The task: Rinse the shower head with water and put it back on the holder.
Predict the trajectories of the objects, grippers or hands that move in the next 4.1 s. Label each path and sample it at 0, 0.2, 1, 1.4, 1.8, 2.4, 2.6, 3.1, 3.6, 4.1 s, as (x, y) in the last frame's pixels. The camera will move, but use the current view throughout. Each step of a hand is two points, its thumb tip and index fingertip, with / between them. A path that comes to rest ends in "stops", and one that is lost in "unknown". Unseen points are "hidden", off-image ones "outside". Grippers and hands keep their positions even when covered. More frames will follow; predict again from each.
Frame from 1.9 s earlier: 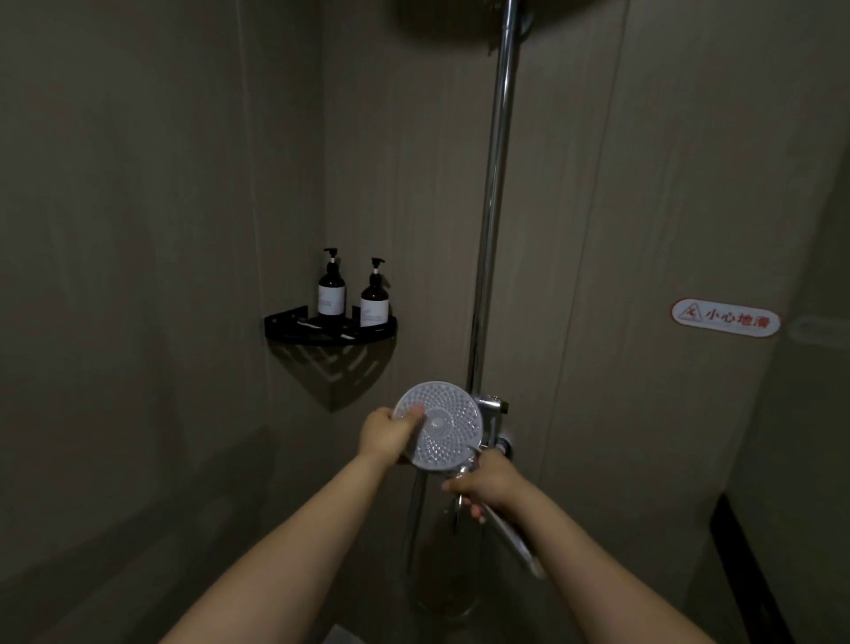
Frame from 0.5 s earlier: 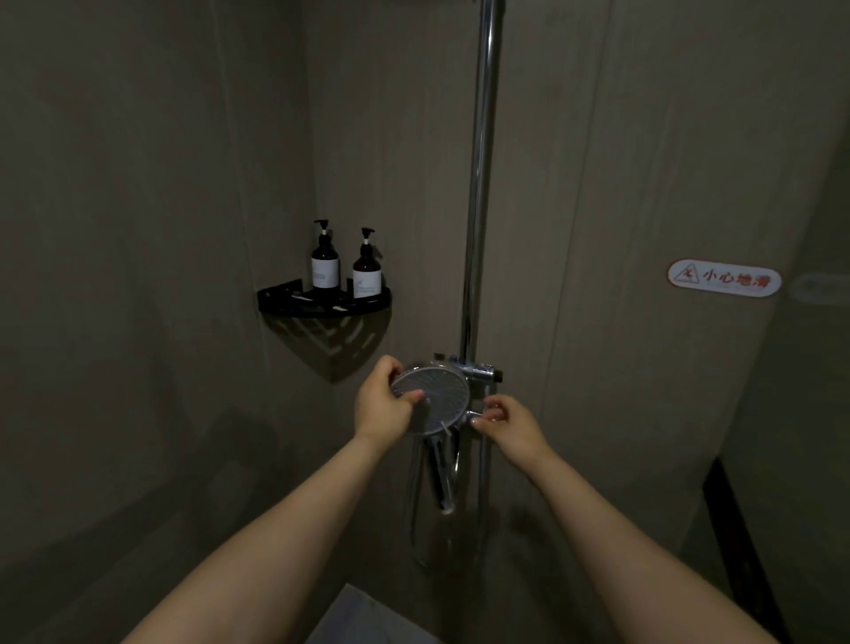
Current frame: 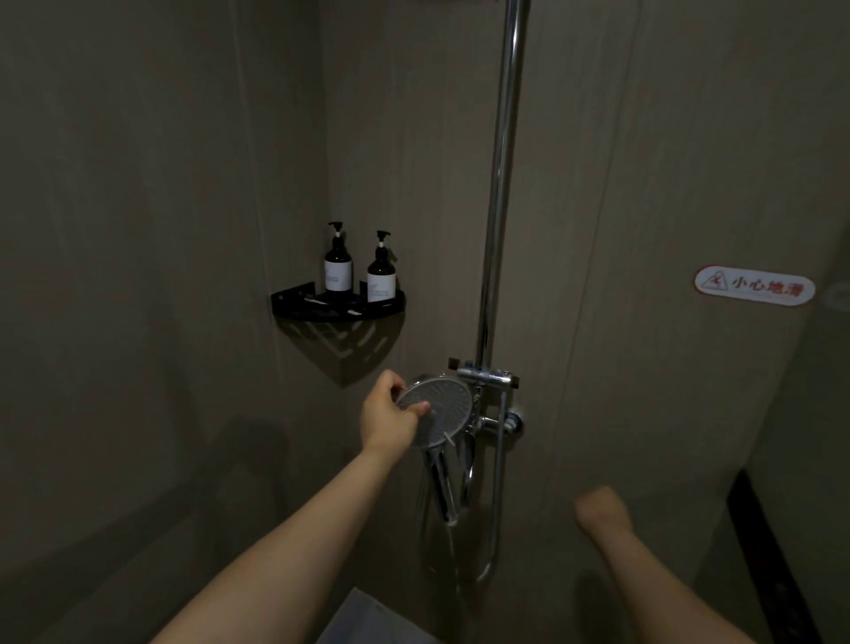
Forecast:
round chrome handheld shower head: (437, 413) (437, 409) (399, 387) (402, 382) (393, 380) (414, 366) (429, 371) (451, 379) (431, 343) (364, 345)
left hand: (427, 402)/(406, 397) (426, 399)/(405, 395) (385, 379)/(370, 378) (387, 375)/(373, 374) (380, 372)/(363, 373) (397, 354)/(384, 357) (408, 363)/(404, 363) (433, 367)/(425, 369) (468, 399)/(476, 400) (394, 397)/(396, 391)
right hand: (579, 496)/(585, 503) (573, 510)/(581, 526) (456, 464)/(469, 468) (460, 457)/(471, 470) (479, 442)/(489, 460) (458, 423)/(462, 427) (469, 415)/(482, 436) (489, 419)/(513, 447) (459, 397)/(461, 413) (516, 432)/(524, 440)

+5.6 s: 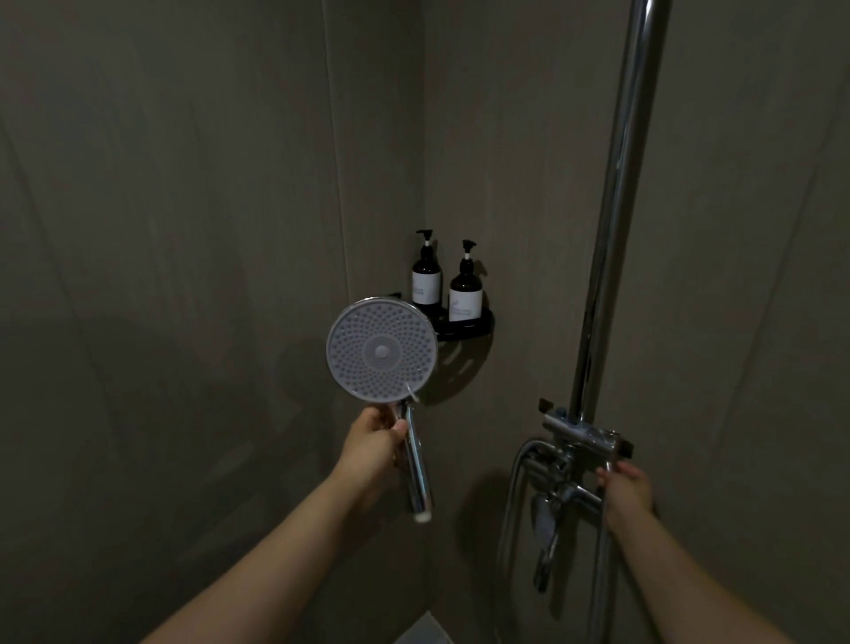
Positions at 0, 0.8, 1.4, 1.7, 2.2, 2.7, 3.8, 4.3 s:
round chrome handheld shower head: (382, 352) (384, 355) (304, 322) (145, 286) (78, 266) (75, 270) (78, 280) (104, 284)
flexible metal shower hose: (599, 604) (609, 590) outside outside outside (87, 629) outside outside
left hand: (402, 421)/(405, 413) (405, 424)/(409, 416) (326, 396)/(334, 381) (185, 360)/(180, 350) (134, 336)/(126, 326) (145, 334)/(140, 323) (152, 345)/(140, 339) (168, 351)/(160, 344)
right hand: (595, 479)/(608, 462) (634, 403)/(635, 400) (404, 541)/(396, 556) (250, 481)/(246, 499) (213, 449)/(196, 468) (225, 429)/(206, 458) (201, 435)/(224, 439) (195, 445)/(203, 470)

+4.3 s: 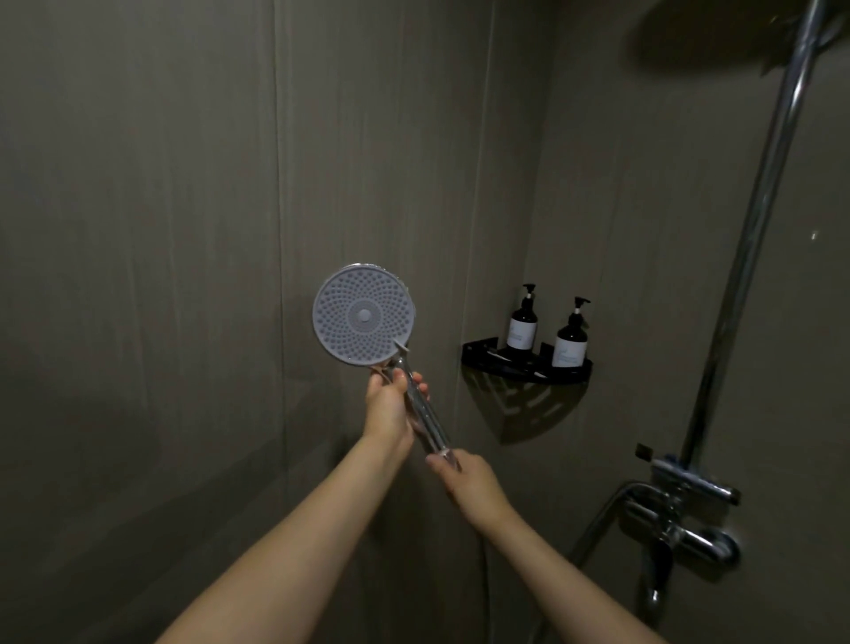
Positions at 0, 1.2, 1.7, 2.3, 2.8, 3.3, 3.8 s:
round chrome handheld shower head: (364, 316) (347, 316) (348, 319) (361, 316) (370, 319) (362, 328) (363, 330)
flexible metal shower hose: (487, 604) (511, 619) (479, 612) (494, 610) (489, 610) (492, 608) (495, 616)
right hand: (424, 456)/(436, 478) (454, 466)/(463, 457) (450, 463)/(445, 444) (449, 457)/(460, 454) (449, 460)/(462, 459) (454, 443)/(457, 461) (441, 452)/(451, 484)

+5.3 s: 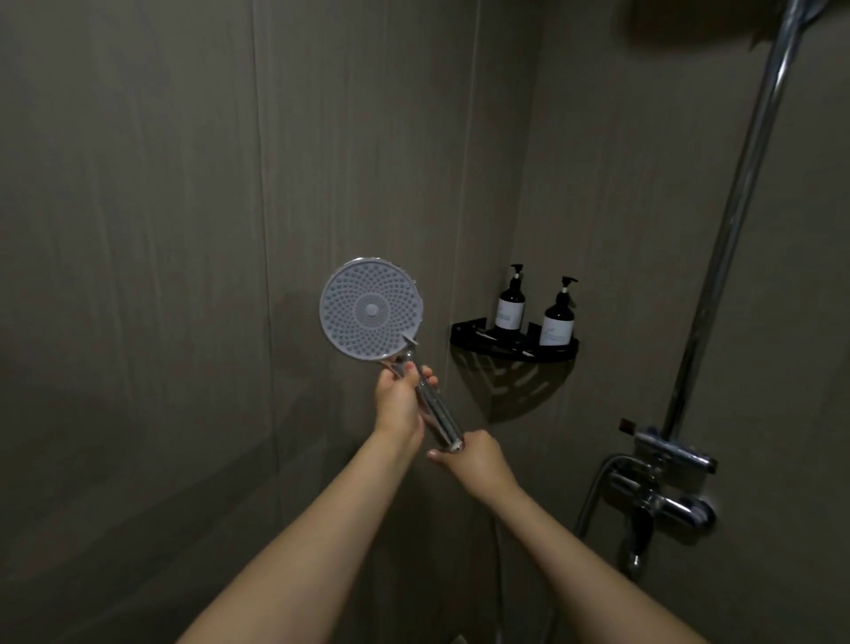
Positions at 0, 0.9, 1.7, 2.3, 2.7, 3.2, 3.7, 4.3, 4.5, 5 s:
round chrome handheld shower head: (372, 311) (397, 309) (373, 322) (374, 309) (370, 296) (365, 300) (370, 305) (362, 309) (359, 312) (366, 309)
flexible metal shower hose: (499, 598) (507, 606) (530, 621) (490, 610) (504, 609) (500, 610) (494, 610) (503, 611) (500, 616) (499, 621)
left hand: (412, 367)/(416, 363) (431, 368)/(436, 363) (418, 370)/(420, 372) (416, 365)/(420, 362) (413, 350)/(417, 350) (412, 351)/(416, 350) (417, 358)/(419, 356) stops
right hand: (428, 453)/(439, 460) (432, 465)/(456, 472) (454, 449)/(471, 443) (459, 462)/(449, 469) (459, 432)/(457, 422) (458, 450)/(459, 422) (467, 431)/(464, 438) (453, 441)/(463, 441) (461, 443)/(460, 447) (460, 442)/(454, 454)

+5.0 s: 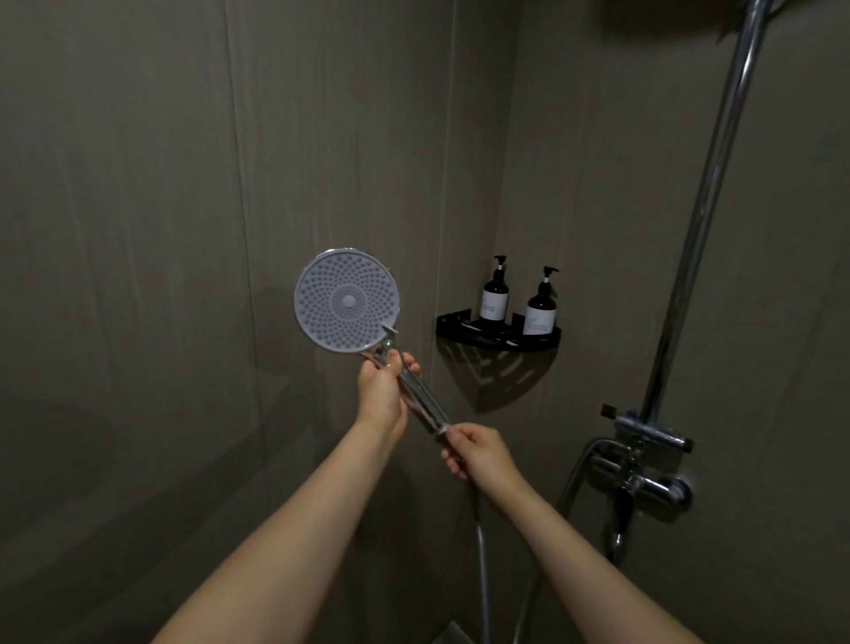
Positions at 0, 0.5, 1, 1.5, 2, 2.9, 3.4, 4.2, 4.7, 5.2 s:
round chrome handheld shower head: (348, 301) (356, 306) (365, 316) (379, 316) (411, 325) (457, 327) (455, 331) (457, 331) (476, 333) (491, 337)
flexible metal shower hose: (483, 598) (487, 602) (483, 612) (516, 629) outside (568, 643) (556, 635) (552, 625) (540, 614) (539, 603)
left hand: (396, 352)/(398, 350) (404, 357)/(405, 355) (412, 368)/(413, 364) (430, 366)/(430, 363) (456, 375)/(459, 373) (493, 382)/(496, 378) (494, 387)/(496, 381) (492, 382)/(496, 377) (503, 384)/(508, 383) (513, 387)/(517, 389)
right hand: (445, 429)/(438, 441) (449, 422)/(446, 438) (436, 465)/(451, 447) (467, 453)/(478, 448) (503, 444)/(497, 463) (521, 461)/(520, 477) (537, 457)/(524, 474) (520, 456)/(521, 460) (499, 474)/(508, 470) (505, 475)/(514, 473)

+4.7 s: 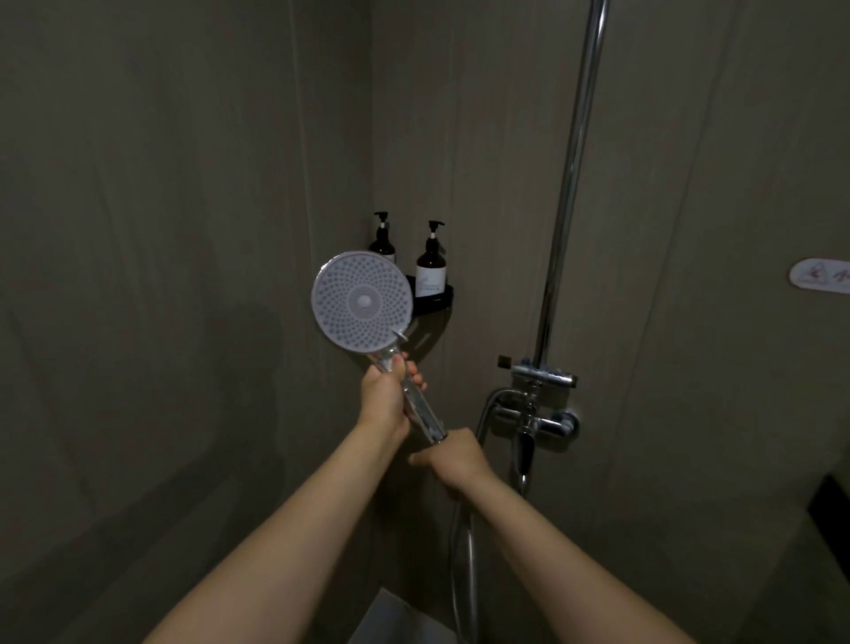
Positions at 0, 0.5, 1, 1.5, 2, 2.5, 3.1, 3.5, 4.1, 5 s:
round chrome handheld shower head: (363, 303) (380, 306) (411, 304) (426, 308) (444, 305) (453, 315) (452, 319) (454, 315) (454, 316) (450, 325)
flexible metal shower hose: (469, 598) (465, 581) (445, 519) (433, 484) (420, 458) (429, 468) (439, 468) (439, 470) (454, 474) (437, 461)
left hand: (400, 357)/(407, 355) (412, 359)/(417, 360) (427, 352)/(435, 349) (436, 349)/(442, 349) (450, 344)/(452, 342) (459, 353)/(462, 352) (460, 358)/(464, 356) (464, 353)/(466, 353) (465, 357)/(469, 355) (457, 365)/(462, 362)
right hand: (408, 458)/(418, 451) (415, 455)/(424, 449) (437, 425)/(436, 422) (510, 408)/(505, 424) (536, 401)/(525, 399) (533, 400)/(522, 400) (528, 409)/(532, 413) (537, 409)/(526, 413) (535, 403)/(524, 399) (530, 409)/(530, 408)

